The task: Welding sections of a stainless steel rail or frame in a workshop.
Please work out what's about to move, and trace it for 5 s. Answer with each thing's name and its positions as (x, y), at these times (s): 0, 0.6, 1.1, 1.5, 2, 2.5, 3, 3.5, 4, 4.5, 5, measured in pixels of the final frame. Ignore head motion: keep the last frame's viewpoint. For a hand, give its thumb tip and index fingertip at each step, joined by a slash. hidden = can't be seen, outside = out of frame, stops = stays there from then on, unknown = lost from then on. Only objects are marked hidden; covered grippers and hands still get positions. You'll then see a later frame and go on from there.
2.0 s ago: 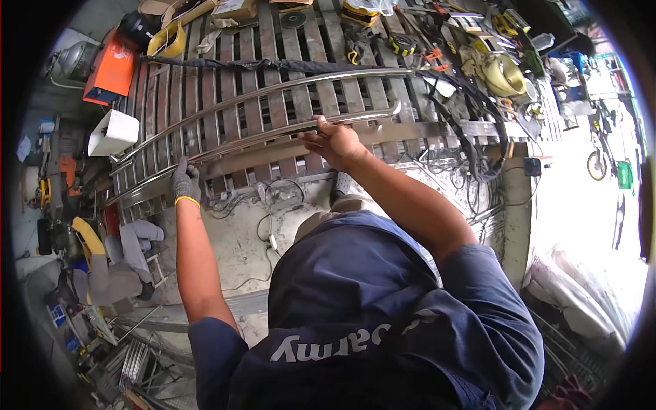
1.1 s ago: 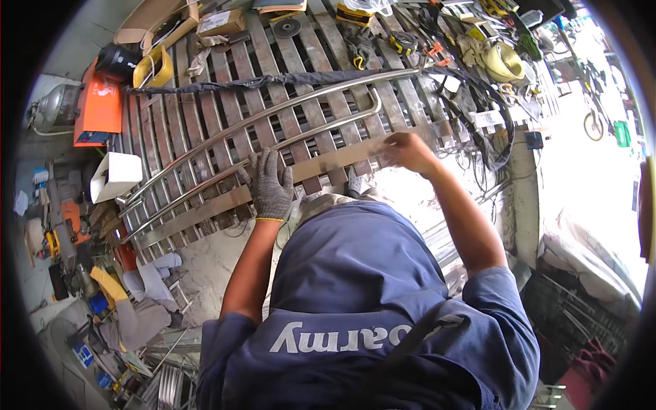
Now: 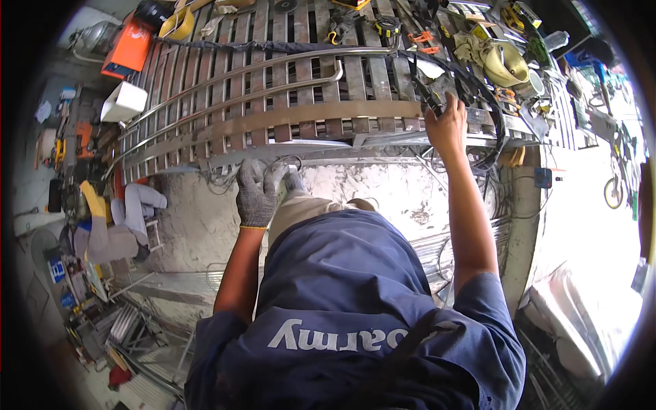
shorter stainless steel tube with elbow end: (220, 106) (220, 106) (229, 108) (237, 108) stops
black TIG welding torch: (427, 94) (427, 81) (382, 91) (376, 94) (374, 96) (371, 99) (370, 101) stops
left hand: (269, 173)/(246, 158) (281, 182)/(271, 165) (310, 94)/(306, 81) (307, 94)/(304, 85) (305, 91)/(298, 88) stops
right hand: (429, 109)/(447, 92) (431, 107)/(442, 84) (399, 116)/(401, 84) (379, 117)/(393, 91) (385, 119)/(389, 90) (377, 119)/(383, 93) (377, 123)/(383, 96) (374, 122)/(378, 95) stops

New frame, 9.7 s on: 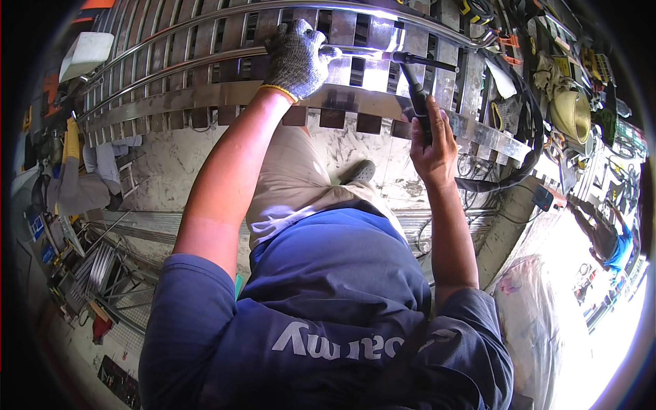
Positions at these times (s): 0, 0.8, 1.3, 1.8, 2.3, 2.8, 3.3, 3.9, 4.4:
right hand: (418, 120)/(432, 96) (417, 120)/(434, 95) (418, 120)/(433, 96) (417, 120)/(434, 95) (419, 120)/(434, 94) (418, 120)/(435, 94) (418, 121)/(434, 95) (421, 120)/(446, 96) (416, 123)/(436, 99)

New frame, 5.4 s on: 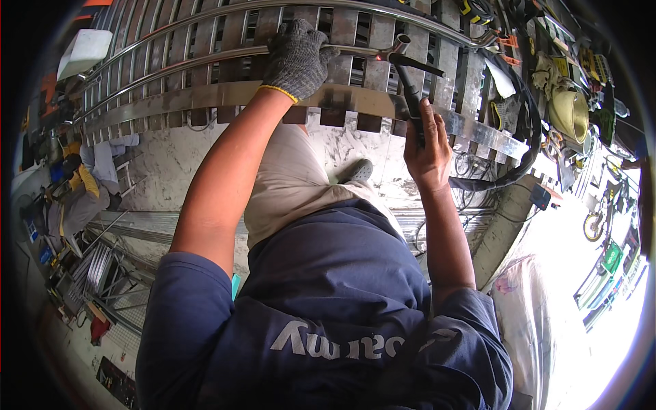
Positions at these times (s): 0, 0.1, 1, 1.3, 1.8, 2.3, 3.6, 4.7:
black TIG welding torch: (412, 97) (412, 97) (411, 96) (411, 96) (411, 96) (412, 96) (412, 95) (426, 100)

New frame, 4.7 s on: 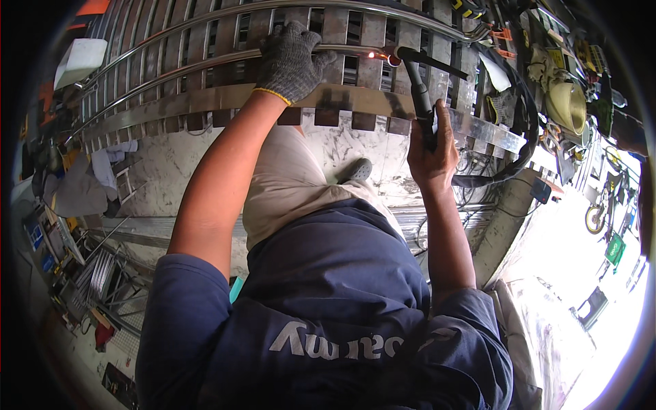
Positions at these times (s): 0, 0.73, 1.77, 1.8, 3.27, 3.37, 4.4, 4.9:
right hand: (418, 124)/(445, 101) (415, 117)/(432, 85) (414, 120)/(431, 91) (414, 120)/(431, 91) (411, 121)/(422, 91) stops

